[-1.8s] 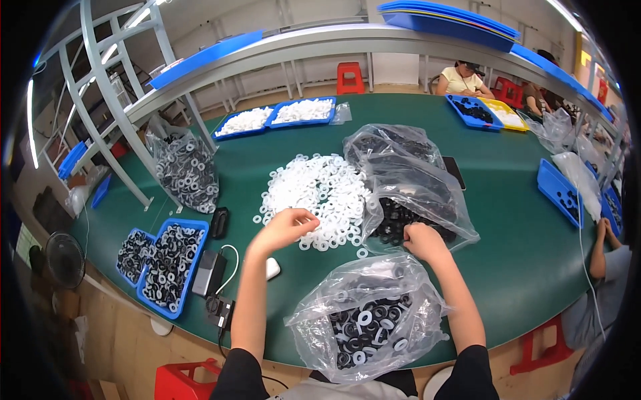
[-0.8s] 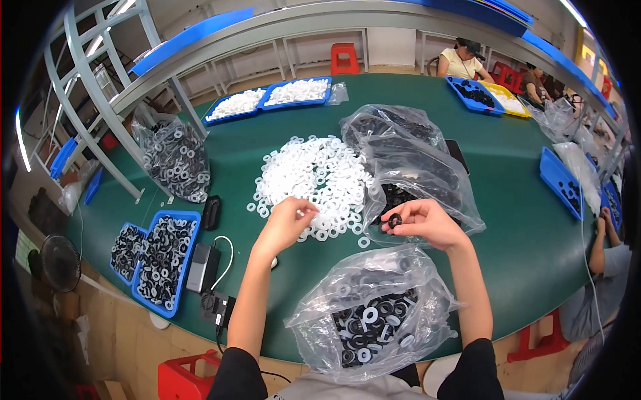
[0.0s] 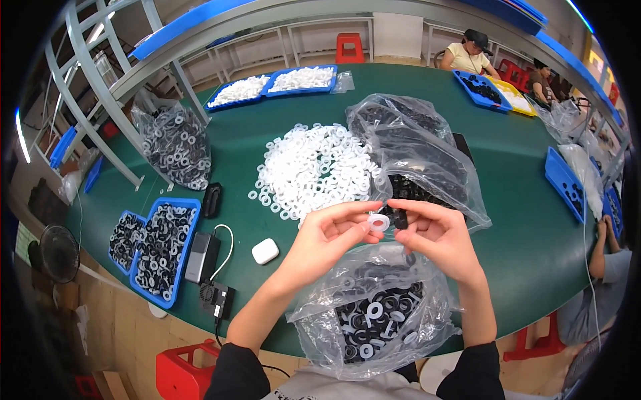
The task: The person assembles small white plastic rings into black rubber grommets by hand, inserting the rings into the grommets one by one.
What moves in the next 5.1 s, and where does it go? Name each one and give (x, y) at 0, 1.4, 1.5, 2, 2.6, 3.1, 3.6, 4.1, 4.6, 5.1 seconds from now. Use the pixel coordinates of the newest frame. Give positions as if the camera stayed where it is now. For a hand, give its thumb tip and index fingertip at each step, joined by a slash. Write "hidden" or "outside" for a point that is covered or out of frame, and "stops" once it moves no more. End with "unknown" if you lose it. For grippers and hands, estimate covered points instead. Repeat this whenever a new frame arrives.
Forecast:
black rubber grommet: hidden hidden hidden (406, 208) (402, 203) (391, 215) (379, 220) (382, 220) (379, 225) hidden
white plastic ring: hidden hidden hidden hidden (354, 202) (364, 213) (371, 214) (373, 219) hidden hidden
left hand: (366, 228)/(379, 204) (380, 287)/(383, 275) (367, 257)/(368, 252) (330, 219)/(329, 202) (357, 218)/(362, 193) (372, 227)/(375, 199) (361, 207)/(387, 208) (380, 226)/(385, 205) (378, 227)/(383, 208) (346, 212)/(345, 205)
right hand: (398, 235)/(389, 202) (414, 220)/(415, 214) (415, 216)/(417, 208) (406, 207)/(405, 204) (404, 214)/(396, 192) (392, 230)/(391, 202) (382, 232)/(384, 207) (382, 233)/(388, 210) (380, 237)/(386, 215) (400, 250)/(393, 242)

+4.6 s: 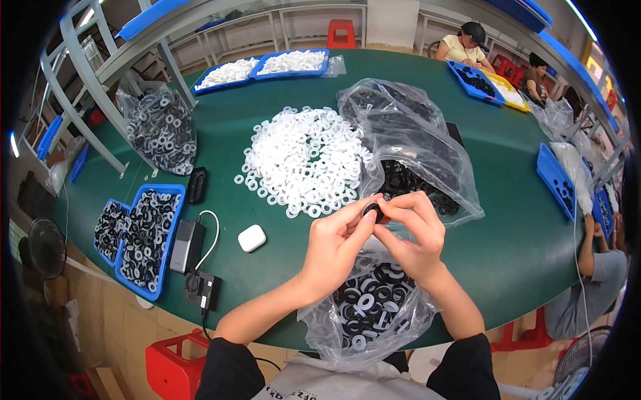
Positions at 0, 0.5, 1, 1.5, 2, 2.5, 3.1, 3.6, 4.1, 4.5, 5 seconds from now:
black rubber grommet: hidden hidden hidden (383, 189) (387, 192) (386, 201) (387, 217) (389, 222) (377, 217) hidden hidden
white plastic ring: hidden hidden hidden (360, 194) (362, 190) (373, 199) (379, 211) hidden hidden hidden hidden
left hand: (373, 214)/(377, 194) (336, 198)/(335, 191) (349, 210)/(344, 202) (355, 193)/(361, 180) (354, 189)/(360, 182) (366, 201)/(374, 189) (379, 219)/(381, 199) (386, 226)/(390, 202) (376, 224)/(379, 200) (377, 314)/(377, 299) (315, 194)/(315, 189)
right hand: (374, 225)/(382, 201) (394, 239)/(386, 230) (382, 213)/(379, 202) (394, 186)/(381, 189) (389, 205)/(386, 186) (377, 212)/(384, 188) (373, 220)/(391, 209) (373, 224)/(388, 209) (378, 232)/(385, 209) (410, 202)/(413, 198) (391, 206)/(394, 204)

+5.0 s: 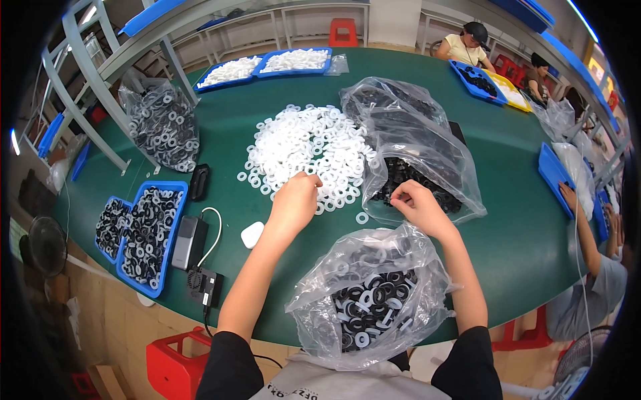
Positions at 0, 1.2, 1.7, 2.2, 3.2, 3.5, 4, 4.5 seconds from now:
black rubber grommet: hidden (388, 187) (378, 196) (375, 203) (377, 203) (377, 203) (375, 205) (387, 229)
white plastic ring: hidden (355, 182) (370, 192) (371, 195) (373, 203) hidden hidden hidden
left hand: (320, 191)/(320, 185) (359, 185)/(365, 178) (368, 189)/(381, 178) (375, 202)/(379, 188) (374, 209)/(380, 192) (373, 207)/(381, 191) (372, 208)/(376, 198) (381, 233)/(390, 221)
right hand: (396, 204)/(399, 201) (390, 201)/(403, 156) (381, 209)/(400, 161) (382, 213)/(387, 179) (385, 212)/(389, 196) (383, 212)/(388, 197) (384, 213)/(389, 201) (412, 191)/(411, 191)

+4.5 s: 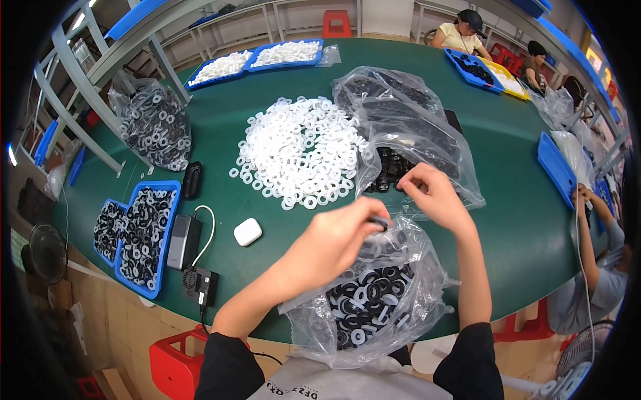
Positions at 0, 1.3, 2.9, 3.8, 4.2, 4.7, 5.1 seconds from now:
black rubber grommet: hidden hidden (380, 180) (375, 194) (374, 197) hidden hidden
white plastic ring: hidden (309, 178) (354, 185) (367, 188) (368, 195) hidden hidden
left hand: (371, 227)/(380, 215) (315, 180)/(310, 173) (358, 186)/(355, 171) (363, 196)/(373, 183) (373, 207)/(374, 183) (385, 267)/(390, 246) (320, 215)/(317, 199)
right hand: (405, 181)/(404, 182) (387, 186)/(388, 177) (381, 194)/(383, 167) (369, 206)/(383, 188) (372, 209)/(386, 195) (398, 192)/(399, 191) (392, 194)/(390, 190)

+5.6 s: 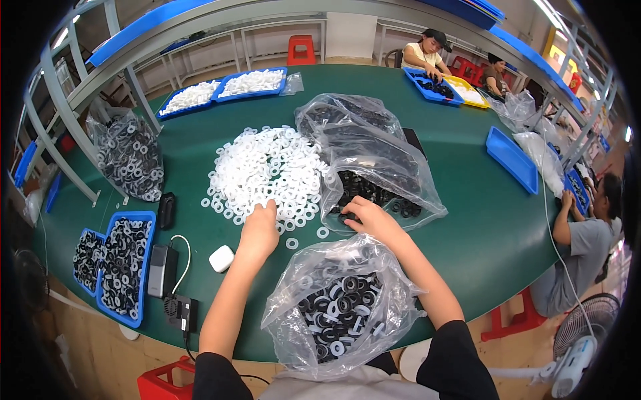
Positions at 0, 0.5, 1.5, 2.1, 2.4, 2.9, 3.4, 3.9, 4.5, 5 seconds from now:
black rubber grommet: hidden (350, 198) (344, 214) (338, 214) (332, 219) (335, 223) hidden hidden hidden hidden
white plastic ring: hidden hidden (330, 207) (328, 215) (328, 217) (328, 221) hidden hidden hidden hidden
left hand: (266, 227)/(272, 212) (304, 209)/(309, 198) (324, 214)/(331, 197) (321, 208)/(328, 206) (320, 209)/(325, 216) (331, 225)/(327, 223) (319, 349)/(304, 353) unknown
right hand: (347, 223)/(347, 215) (348, 206)/(348, 199) (341, 232)/(348, 206) (337, 226)/(337, 203) (333, 229)/(335, 211) (336, 236)/(334, 216) (332, 326)/(323, 307) (237, 386)/(230, 367) outside (398, 327)/(381, 322)

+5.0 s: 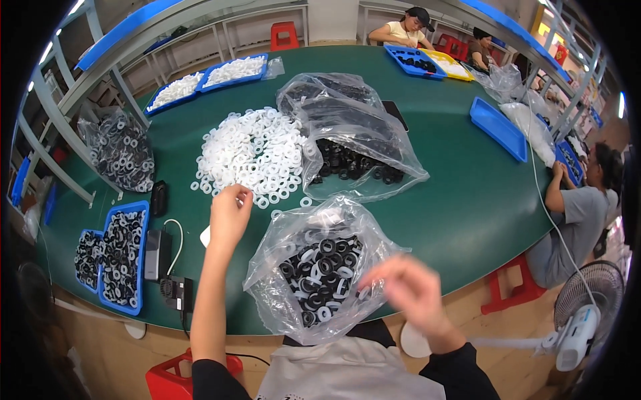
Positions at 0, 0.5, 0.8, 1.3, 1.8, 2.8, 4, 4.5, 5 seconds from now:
black rubber grommet: hidden hidden hidden (365, 179) (360, 184) (349, 177) (343, 182) (351, 182) (353, 179)
white plastic ring: hidden hidden hidden hidden (293, 178) (342, 177) (343, 178) (347, 178) (350, 175)
left hand: (252, 194)/(248, 192) (285, 209)/(279, 201) (283, 210)/(275, 201) (276, 210)/(272, 205) (291, 177)/(292, 169) (346, 189)/(343, 168) (337, 191)/(329, 172) (342, 192)/(342, 172) (347, 192)/(344, 170)
right hand: (382, 285)/(364, 280) (364, 138)/(373, 125) (345, 161)/(353, 150) (369, 175)/(357, 166) (368, 186)/(354, 167) (351, 180)/(353, 167) (347, 188)/(347, 174) (354, 190)/(350, 169) (348, 188)/(354, 170)

